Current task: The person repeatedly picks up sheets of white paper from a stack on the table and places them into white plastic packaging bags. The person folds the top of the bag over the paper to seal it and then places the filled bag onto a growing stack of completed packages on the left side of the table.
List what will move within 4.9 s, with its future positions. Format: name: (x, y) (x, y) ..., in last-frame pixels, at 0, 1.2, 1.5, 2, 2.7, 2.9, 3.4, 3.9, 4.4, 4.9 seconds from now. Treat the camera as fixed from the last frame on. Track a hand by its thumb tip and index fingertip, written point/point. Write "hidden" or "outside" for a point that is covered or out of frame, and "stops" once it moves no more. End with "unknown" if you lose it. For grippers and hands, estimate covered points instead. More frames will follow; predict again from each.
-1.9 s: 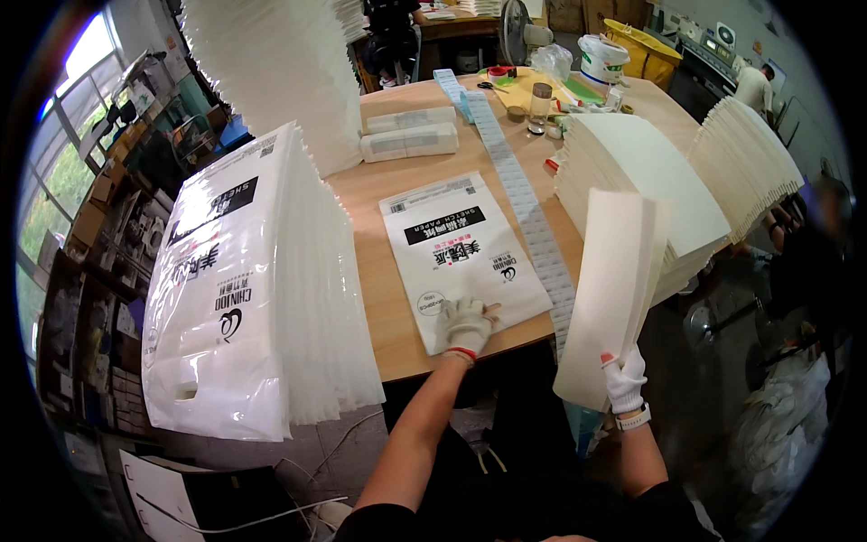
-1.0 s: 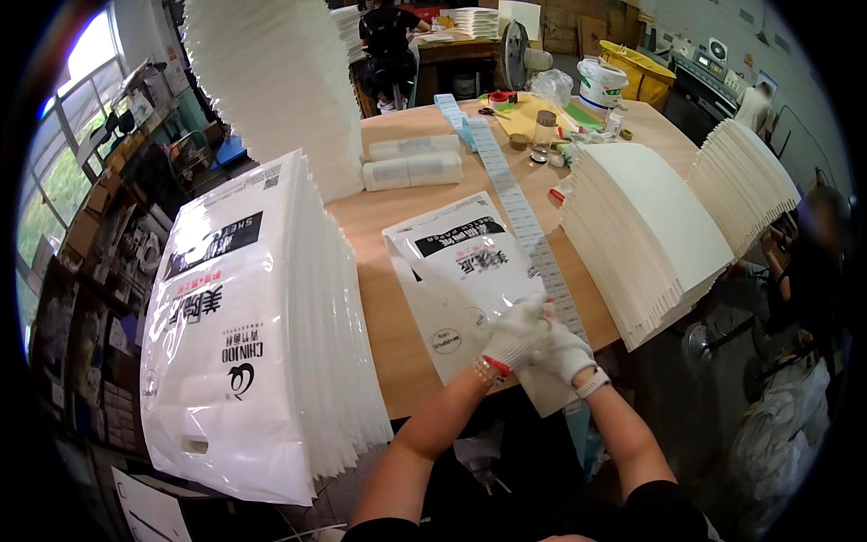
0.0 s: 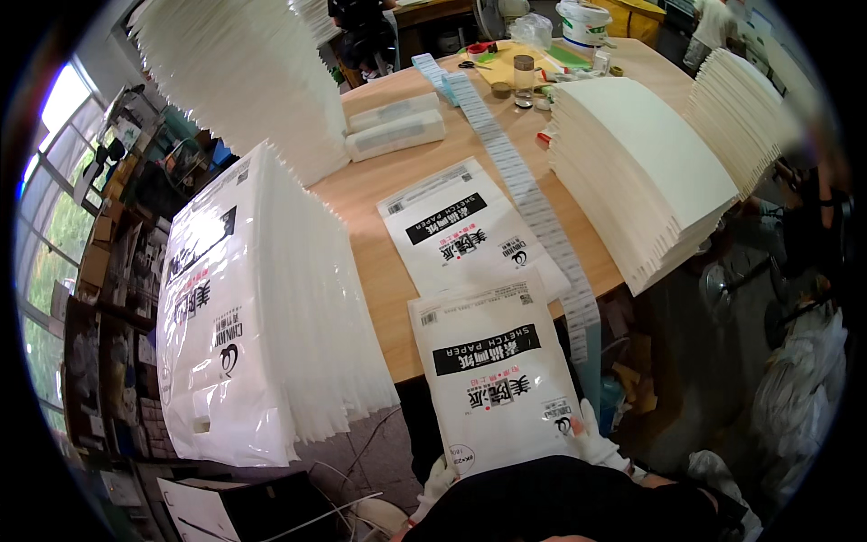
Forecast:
printed white plastic bag: (496, 382) (479, 316) (479, 316) (479, 316) (483, 325) (483, 323) (466, 322) (215, 288) (201, 303) (201, 303)
long blue strip of sticker labels: (526, 194) (535, 209) (527, 199) (512, 182) stops
left hand: (454, 460)/(457, 441) (591, 340)/(589, 345) (585, 341)/(592, 344) (568, 352)/(562, 340) (452, 427)/(444, 424) (459, 427)/(456, 429) (452, 409)/(453, 409) (168, 473)/(165, 438) (301, 443)/(307, 436) (513, 367)/(511, 370)
right hand: (572, 419)/(576, 393) (606, 349)/(602, 339) (613, 360)/(615, 346) (556, 306)/(552, 303) (425, 252)/(431, 254) (426, 254)/(430, 255) (480, 252)/(487, 236) (320, 276)/(311, 259) (451, 288)/(441, 283) (693, 205)/(694, 195)

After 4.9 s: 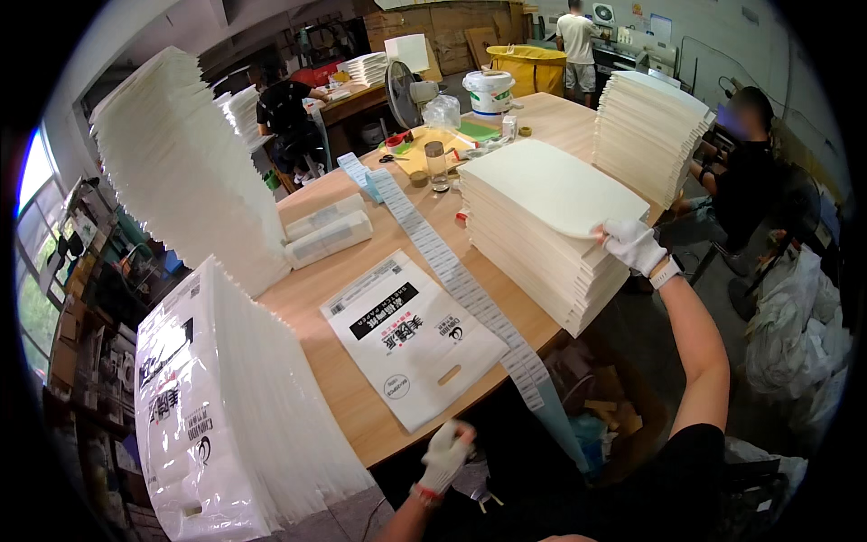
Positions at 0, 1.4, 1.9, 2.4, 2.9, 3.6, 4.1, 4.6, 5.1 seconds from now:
bundle of white paper sheets: (553, 187) (477, 393) (452, 399) hidden hidden hidden hidden hidden hidden
printed white plastic bag: (412, 336) (401, 334) (412, 336) (452, 427) (430, 412) (428, 413) (428, 413) (435, 415) (438, 412)
long blue strip of sticker labels: (450, 268) (450, 268) (450, 268) (450, 268) (450, 268) (467, 286) (452, 272) (438, 255) (438, 255)
left hand: (472, 431)/(472, 435) (422, 319)/(424, 322) (464, 386)/(455, 371) (436, 503)/(435, 492) (434, 510)/(429, 505) (540, 392)/(542, 393) (528, 398)/(519, 392) (436, 505)/(415, 501) (444, 507)/(435, 509)
right hand: (602, 239)/(602, 229) (530, 408)/(536, 395) (486, 347)/(494, 329) (545, 447)/(536, 420) (543, 434)/(540, 414) (559, 393)/(556, 385) (528, 384)/(526, 383) (366, 362)/(368, 363) (365, 365)/(368, 361)

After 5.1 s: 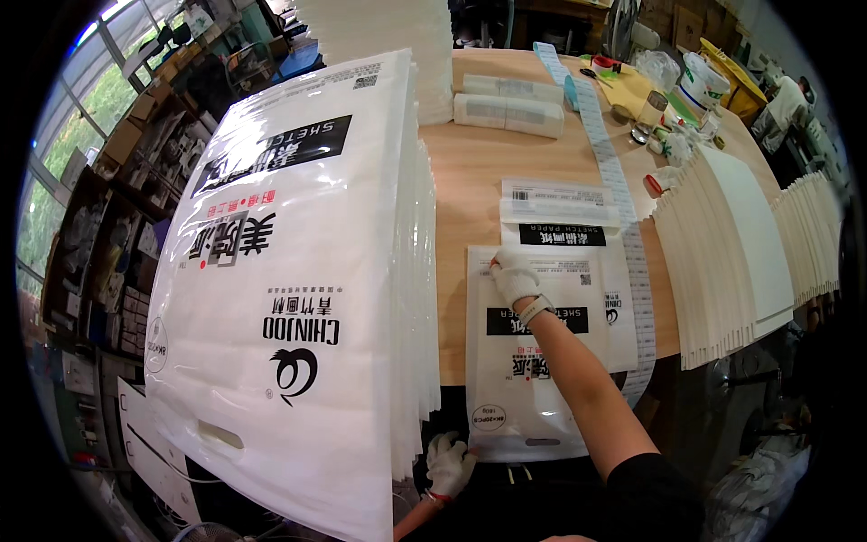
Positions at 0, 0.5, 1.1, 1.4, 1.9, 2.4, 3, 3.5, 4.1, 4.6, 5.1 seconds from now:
printed white plastic bag: (532, 356) (554, 358) (234, 255) (248, 235) stops
bundle of white paper sheets: hidden hidden hidden (795, 266) (789, 245) (742, 395) (692, 390) (621, 375) (564, 448) hidden hidden
printed white plastic bag: (569, 233) (569, 233) (569, 233) (569, 233) (569, 233) (569, 233) (571, 281) (587, 273) (564, 324) (540, 346) (528, 352)
long blue strip of sticker labels: (619, 194) (619, 194) (619, 194) (619, 194) (619, 194) (619, 194) (619, 194) (619, 194) (619, 194) (619, 194) (632, 248)
left hand: (475, 453)/(464, 449) (539, 455)/(541, 443) (129, 383)/(138, 353) (296, 420)/(302, 414) (571, 405)/(571, 399) (654, 423)/(662, 374) (581, 327)/(569, 330) (638, 337)/(639, 322) (486, 390)/(486, 376) (467, 446)/(466, 433) (566, 431)/(569, 418)
right hand: (490, 265)/(493, 262) (597, 379)/(602, 362) (338, 267)/(339, 243) (589, 332)/(569, 315) (764, 298)/(768, 292) (735, 399)/(725, 391) (655, 438)/(667, 426) (615, 369)/(632, 361) (610, 413)/(622, 378) (593, 442)/(599, 424) (642, 387)/(646, 389)

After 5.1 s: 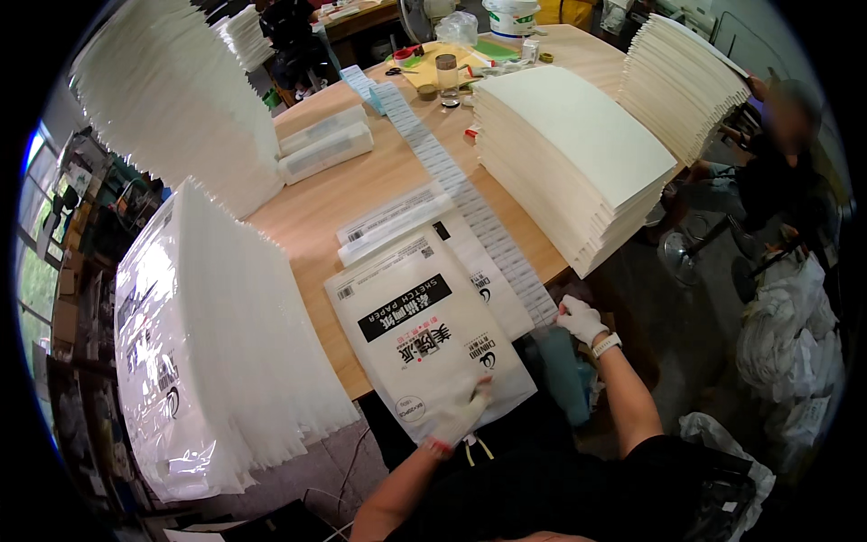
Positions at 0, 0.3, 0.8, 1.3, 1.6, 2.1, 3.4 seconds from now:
long blue strip of sticker labels: (470, 203) (469, 199) (468, 200) (466, 200) (464, 199) (439, 180) (439, 180)
left hand: (488, 391)/(488, 379) (541, 328)/(541, 330) (544, 321)/(543, 327) (545, 322)/(548, 323) (544, 323)/(548, 323) (436, 413)/(414, 399) (406, 432)/(407, 423)
right hand: (556, 315)/(564, 314) (570, 317)/(565, 305) (567, 329)/(566, 322) (562, 332)/(555, 320) (571, 335)/(567, 329) (384, 287)/(385, 288) (436, 293)/(441, 278)

